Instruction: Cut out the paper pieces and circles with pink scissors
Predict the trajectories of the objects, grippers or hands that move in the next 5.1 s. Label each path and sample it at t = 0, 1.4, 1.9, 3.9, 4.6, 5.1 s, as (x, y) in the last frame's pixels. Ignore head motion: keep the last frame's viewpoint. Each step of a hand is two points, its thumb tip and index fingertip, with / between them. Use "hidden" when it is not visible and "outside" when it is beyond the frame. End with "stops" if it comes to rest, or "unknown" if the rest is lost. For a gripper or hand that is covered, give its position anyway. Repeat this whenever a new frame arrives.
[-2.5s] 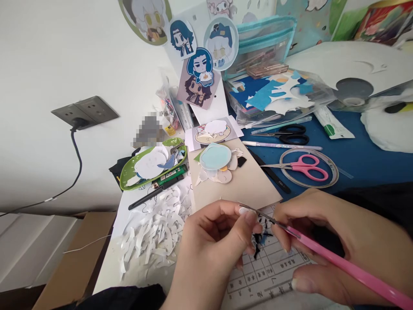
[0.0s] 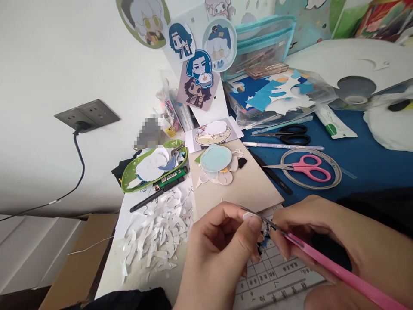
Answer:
pink-handled scissors: (296, 240) (300, 235) (303, 235) (256, 159) hidden hidden
left hand: (263, 217)/(255, 228) (261, 213)/(259, 221) (256, 215)/(253, 228) unknown
right hand: outside/(281, 265) (293, 298)/(283, 253) (292, 269)/(285, 259) (244, 169)/(237, 156) unknown

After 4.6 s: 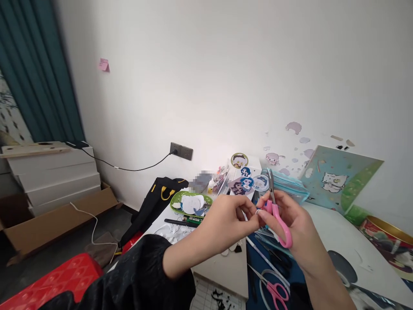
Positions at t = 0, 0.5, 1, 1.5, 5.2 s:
pink-handled scissors: (276, 212) (283, 211) (290, 210) (296, 217) hidden
small white paper circle: (259, 212) (265, 215) (269, 212) (270, 214) hidden
left hand: (258, 221)/(258, 225) (265, 216)/(269, 225) (271, 213)/(271, 225) (275, 219)/(273, 228) (201, 178)/(201, 176)
right hand: (256, 210)/(259, 205) (265, 207)/(269, 200) (273, 204)/(275, 201) (274, 212)/(278, 209) unknown

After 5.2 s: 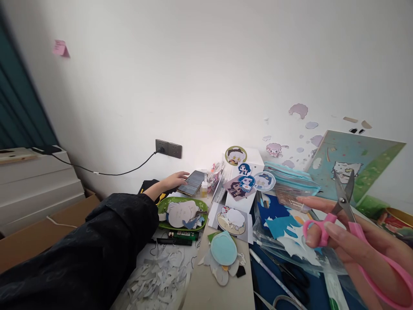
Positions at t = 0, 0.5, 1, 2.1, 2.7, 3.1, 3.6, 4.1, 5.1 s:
small white paper circle: hidden hidden hidden (316, 259) (317, 263) (332, 282) (340, 292) (329, 285) (313, 280)
left hand: (191, 180)/(192, 177) (193, 179)/(194, 176) (195, 155)/(193, 153) (352, 281)/(325, 295) (344, 282)/(324, 284) unknown

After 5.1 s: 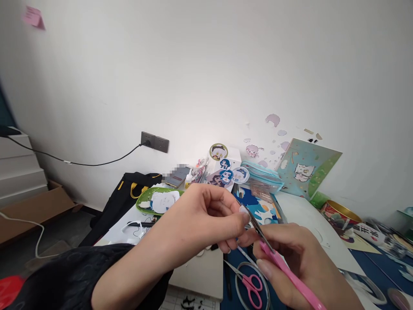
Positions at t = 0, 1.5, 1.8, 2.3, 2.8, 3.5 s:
pink-handled scissors: (271, 251) (272, 251) (272, 253) (273, 245) (280, 229) (298, 225)
small white paper circle: (244, 212) (248, 210) (246, 214) (248, 208) (251, 229) (260, 213)
left hand: (258, 225)/(243, 227) (259, 217)/(246, 227) (253, 227)/(245, 230) (262, 214)/(249, 224) (251, 243)/(253, 248) (265, 214)/(258, 230)
right hand: (260, 263)/(259, 266) (259, 267)/(259, 230) (260, 262)/(250, 247) (257, 254)/(262, 259) (250, 228)/(254, 214) (268, 214)/(268, 216)

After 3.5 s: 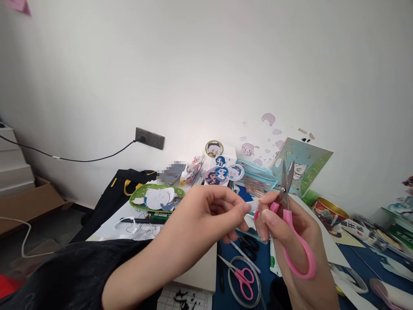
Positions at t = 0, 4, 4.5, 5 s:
pink-handled scissors: (288, 217) hidden hidden (280, 228)
small white paper circle: (253, 207) (230, 188) (228, 184) (240, 202)
left hand: (257, 207)/(250, 223) (234, 194)/(229, 208) (231, 186)/(226, 203) (251, 217)/(237, 217)

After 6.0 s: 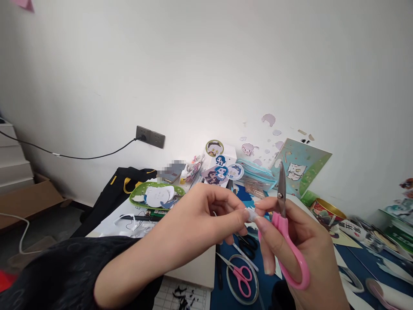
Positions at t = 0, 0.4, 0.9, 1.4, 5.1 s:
pink-handled scissors: (282, 221) (281, 220) (285, 208) (245, 224) hidden
small white paper circle: (251, 215) (251, 214) (248, 209) (248, 200) (227, 202)
left hand: (255, 225)/(252, 231) (258, 219)/(254, 230) (252, 213)/(245, 224) (252, 201)/(247, 211) (227, 207)/(224, 219)
right hand: (251, 213)/(253, 210) (251, 213)/(254, 210) (263, 222)/(264, 192) (246, 229)/(242, 221) unknown

